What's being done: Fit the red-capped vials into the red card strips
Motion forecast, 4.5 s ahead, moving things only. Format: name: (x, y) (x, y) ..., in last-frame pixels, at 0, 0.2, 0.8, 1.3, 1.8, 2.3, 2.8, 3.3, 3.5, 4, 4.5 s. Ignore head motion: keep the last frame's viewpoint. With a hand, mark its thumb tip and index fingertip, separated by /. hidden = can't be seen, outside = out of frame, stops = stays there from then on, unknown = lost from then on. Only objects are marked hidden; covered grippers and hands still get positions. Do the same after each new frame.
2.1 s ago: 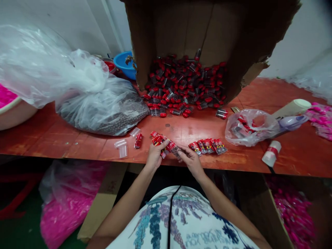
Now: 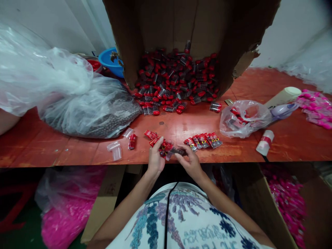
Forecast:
stack of red card sleeves: (160, 145) (163, 146) (165, 144) (165, 144) (164, 145) (164, 144) (165, 146) (165, 147) (169, 149) (170, 156) (164, 153)
red-capped vial: (176, 150) (176, 150) (181, 148) (182, 149) (182, 150) (181, 148) (182, 150) (182, 149) (182, 150) (202, 143) hidden
left hand: (164, 138)/(165, 140) (170, 140)/(169, 141) (175, 145)/(171, 145) (177, 149)/(173, 146) (177, 148)/(173, 145) (178, 148)/(174, 145) (178, 150)/(174, 148) (179, 150)/(175, 149) (182, 152)/(179, 151) (175, 148)/(174, 144) (167, 150)/(169, 149)
right hand: (178, 154)/(175, 145) (177, 154)/(174, 144) (180, 153)/(180, 144) (181, 154)/(181, 146) (183, 155)/(183, 148) (184, 152)/(185, 145) (185, 155)/(184, 148) (182, 155)/(185, 145) (181, 158)/(183, 145) (197, 148)/(201, 139) (174, 151)/(173, 149)

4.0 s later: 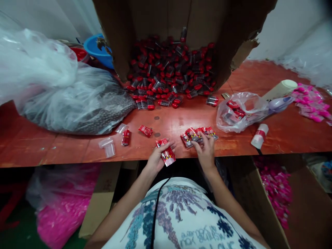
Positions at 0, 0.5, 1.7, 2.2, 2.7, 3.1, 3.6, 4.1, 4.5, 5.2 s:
stack of red card sleeves: (165, 151) (159, 149) (133, 136) (138, 138) (141, 139) (140, 138) (142, 137) (134, 135) (133, 136) (141, 136)
single red card sleeve: (146, 131) (146, 131) (146, 133) (154, 135) (158, 139) (156, 138) (158, 137) (149, 134) (147, 134) (155, 136)
red-capped vial: hidden hidden hidden hidden hidden hidden hidden hidden (171, 108) (165, 141)
left hand: (170, 143)/(169, 139) (162, 146)/(164, 145) (143, 132)/(143, 134) (149, 134)/(148, 132) (153, 136)/(153, 136) (150, 134)/(150, 136) (154, 135)/(151, 133) (147, 132)/(143, 131) (145, 131)/(142, 132) (154, 134)/(151, 132)
right hand: (193, 143)/(197, 134) (169, 146)/(168, 144) (152, 139)/(146, 140) (157, 134)/(158, 134) (165, 135)/(162, 138) (159, 143)/(160, 141) (163, 138)/(161, 138) (172, 113)/(169, 110) (176, 107)/(174, 107) (168, 143)/(163, 136)

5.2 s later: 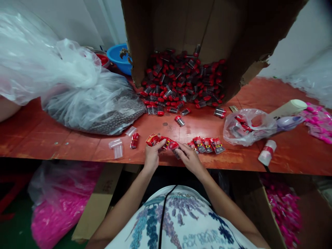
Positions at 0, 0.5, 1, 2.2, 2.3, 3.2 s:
stack of red card sleeves: (153, 140) (160, 142) (161, 142) (166, 146) (167, 147) (189, 143)
single red card sleeve: (166, 142) (171, 141) (171, 141) (177, 146) (179, 146) hidden
red-capped vial: (175, 148) (178, 151) (179, 150) (182, 152) (183, 151) hidden
left hand: (165, 140)/(162, 138) (173, 144)/(170, 142) (177, 148)/(173, 145) (178, 151)/(175, 147) (180, 153)/(176, 147) (197, 150)/(193, 144)
right hand: (178, 150)/(173, 143) (180, 153)/(177, 146) (178, 157)/(179, 147) (183, 158)/(182, 146) (184, 157)/(184, 147) (204, 143)/(209, 134)

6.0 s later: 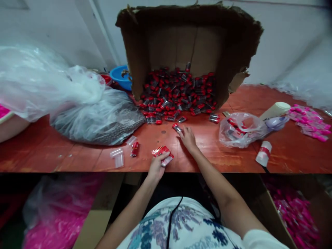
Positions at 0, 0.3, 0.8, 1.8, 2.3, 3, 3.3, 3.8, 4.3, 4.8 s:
stack of red card sleeves: (163, 154) (153, 153) (163, 156) (160, 154) (160, 152) (159, 152) (159, 153) (161, 154) (162, 154) (164, 153)
red-capped vial: (178, 129) (177, 136) (176, 146) (180, 157) (178, 161) (177, 163) (180, 161) (180, 160) (178, 161) (183, 160)
left hand: (169, 153)/(166, 151) (161, 151)/(158, 150) (171, 153)/(169, 152) (168, 152)/(166, 150) (169, 152)/(166, 149) (169, 154)/(166, 150) (170, 156)/(167, 150) (173, 156)/(170, 152) (175, 158)/(171, 153) (176, 156)/(172, 152)
right hand: (180, 133)/(181, 129) (177, 139)/(179, 135) (174, 154)/(172, 147) (181, 163)/(181, 155) (182, 167)/(179, 159) (182, 167)/(178, 160) (183, 165)/(181, 157) (182, 166)/(183, 156) (177, 167)/(180, 158) (179, 164)/(183, 156)

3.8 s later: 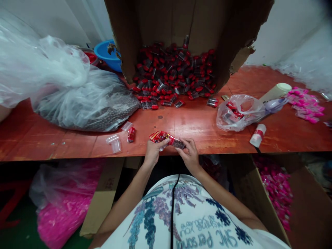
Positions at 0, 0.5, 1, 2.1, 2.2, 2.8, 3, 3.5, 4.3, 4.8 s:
stack of red card sleeves: (157, 138) (158, 137) (161, 136) (162, 137) (164, 138) (155, 137) (153, 134) (151, 134) (154, 135) (162, 145)
red-capped vial: (177, 143) (175, 144) (179, 142) (178, 140) (178, 140) (201, 134) (201, 133) (201, 132) stops
handful of red-capped vials: hidden hidden hidden hidden hidden hidden (151, 83) (153, 87) (159, 109) (163, 111)
left hand: (170, 140)/(167, 136) (172, 141)/(167, 137) (173, 139)/(169, 136) (176, 141)/(172, 138) (177, 142)/(174, 139) (162, 134)/(160, 130) (157, 131)/(154, 126) (154, 130)/(146, 126) (160, 132)/(158, 130) (169, 143)/(166, 144)
right hand: (179, 148)/(179, 139) (174, 150)/(177, 141) (176, 147)/(180, 140) (179, 146)/(180, 134) (179, 146)/(178, 135) (201, 135)/(202, 129) (187, 123)/(188, 113) (146, 88)/(148, 78) (163, 114)/(162, 106) unknown

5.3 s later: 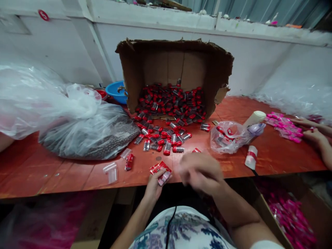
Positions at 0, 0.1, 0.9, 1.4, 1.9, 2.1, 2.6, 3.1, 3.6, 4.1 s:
stack of red card sleeves: (161, 172) (158, 170) (158, 165) (157, 168) (149, 164) (149, 165) (154, 166) (155, 165) (155, 164) (153, 162)
red-capped vial: (167, 149) (167, 149) (167, 149) (167, 149) (166, 155) (164, 162) (159, 169) (160, 167) stops
left hand: (166, 169)/(164, 169) (165, 169)/(163, 168) (166, 164)/(164, 163) (165, 167)/(164, 165) (155, 160)/(154, 159) (155, 159)/(154, 160) (159, 160)/(159, 160) (164, 162)/(163, 161) (165, 163)/(163, 160) (165, 164)/(161, 158)
right hand: (186, 161)/(182, 155) (173, 153)/(170, 149) (166, 166)/(166, 163) (170, 166)/(165, 162) (170, 159)/(168, 153) (171, 161)/(169, 157) (172, 167)/(173, 162) (172, 164)/(178, 154) (175, 163)/(179, 155) (169, 170)/(174, 166)

